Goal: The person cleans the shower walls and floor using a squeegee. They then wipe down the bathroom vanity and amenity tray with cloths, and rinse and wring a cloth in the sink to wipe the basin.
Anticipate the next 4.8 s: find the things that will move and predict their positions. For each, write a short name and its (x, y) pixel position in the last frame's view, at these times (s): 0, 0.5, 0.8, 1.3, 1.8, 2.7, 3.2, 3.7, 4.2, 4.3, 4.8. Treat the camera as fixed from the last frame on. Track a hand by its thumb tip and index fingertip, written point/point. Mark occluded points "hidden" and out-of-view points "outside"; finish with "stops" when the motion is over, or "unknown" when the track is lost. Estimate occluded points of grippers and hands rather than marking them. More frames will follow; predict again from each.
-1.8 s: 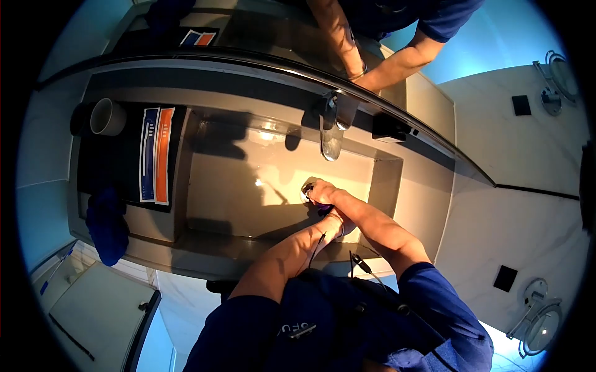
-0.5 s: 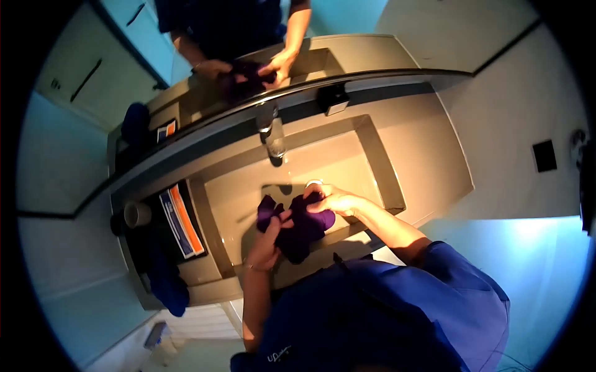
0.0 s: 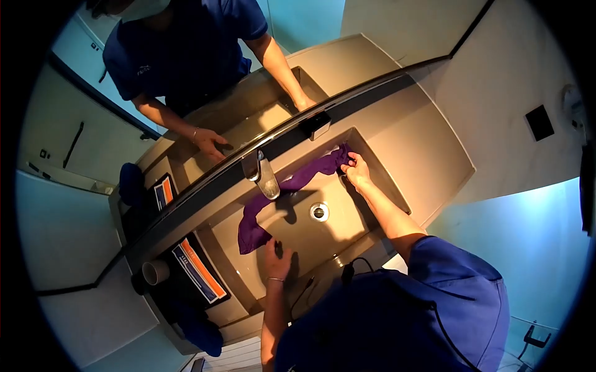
purple cloth: (287, 185) (292, 179) (239, 219) (234, 255) (294, 207) (292, 189) (313, 210) (316, 219) (289, 182) (268, 197) (272, 231)
left hand: (286, 246)/(276, 236) (264, 226)/(257, 208) (248, 257)/(234, 256) (275, 283)/(272, 285) (326, 254)/(323, 245) (262, 228)/(253, 206) (295, 258)/(277, 232) (324, 251)/(318, 239) (250, 230)/(244, 215) (231, 234)/(226, 221) (263, 290)/(260, 286)
right hand: (341, 166)/(349, 152) (335, 154)/(335, 149) (264, 192)/(263, 186) (238, 234)/(233, 230) (331, 190)/(326, 180) (340, 170)/(328, 157) (371, 219)/(364, 210) (313, 229)/(320, 237) (332, 170)/(329, 162) (327, 168)/(321, 160) (309, 199)/(299, 194)

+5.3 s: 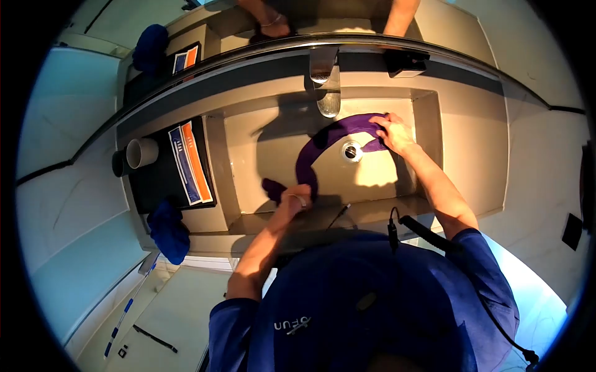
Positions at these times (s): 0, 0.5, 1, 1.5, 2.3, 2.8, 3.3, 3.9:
purple cloth: (317, 144) (352, 158) (359, 167) (374, 197) (363, 175) (360, 172) (355, 160) (358, 171)
left hand: (305, 202)/(302, 198) (351, 186)/(342, 188) (357, 190)/(348, 183) (330, 176)/(344, 189) (334, 167)/(366, 177) (345, 169)/(356, 166) (354, 182)/(346, 148) (345, 186)/(357, 162)
right hand: (380, 134)/(374, 123) (372, 188)/(376, 173) (363, 148)/(371, 133) (386, 214)/(375, 192) (357, 158)/(347, 149) (381, 139)/(361, 143) (353, 134)/(348, 141) (377, 142)/(354, 158)

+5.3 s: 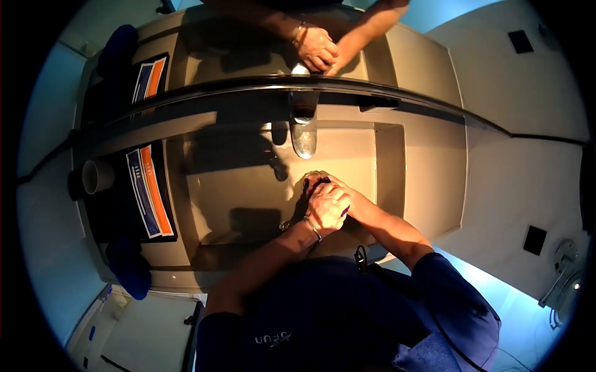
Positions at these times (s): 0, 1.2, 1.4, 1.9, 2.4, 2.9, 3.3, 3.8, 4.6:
purple cloth: (324, 189) (327, 196) (327, 196) (328, 198) (328, 199) (327, 199) (320, 206) (325, 196) (310, 208)
left hand: (346, 210)/(348, 200) (350, 187)/(352, 184) (348, 188)/(349, 184) (355, 194)/(357, 192) (362, 209)/(363, 209) (355, 220)/(355, 218) (348, 224)/(349, 220) (297, 193)/(304, 191) (231, 225)/(256, 215)
right hand: (325, 179)/(317, 186) (314, 193)/(314, 192) (316, 191)/(316, 189) (319, 189)/(320, 190) (317, 191)/(319, 191) (313, 181)/(318, 175) (312, 187)/(317, 178) (347, 183)/(337, 178) (377, 183)/(359, 184)

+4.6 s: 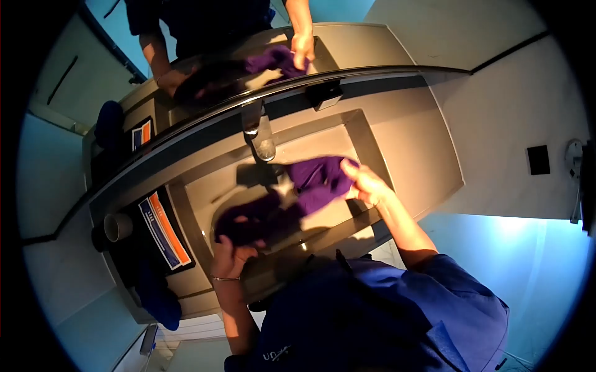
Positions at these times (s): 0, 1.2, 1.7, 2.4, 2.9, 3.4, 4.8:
purple cloth: (289, 202) (207, 232) (226, 272) (299, 211) (214, 207) (311, 176) (333, 167)
left hand: (225, 230)/(248, 220) (207, 282)/(206, 270) (241, 289)/(227, 285) (281, 244)/(273, 235) (246, 254)/(236, 242) (322, 218)/(310, 211) (340, 203)/(337, 178)
right hand: (342, 163)/(332, 171) (225, 210)/(216, 201) (234, 267)/(240, 260) (322, 178)/(326, 184) (231, 199)/(227, 189) (331, 175)/(332, 172) (341, 148)/(332, 141)

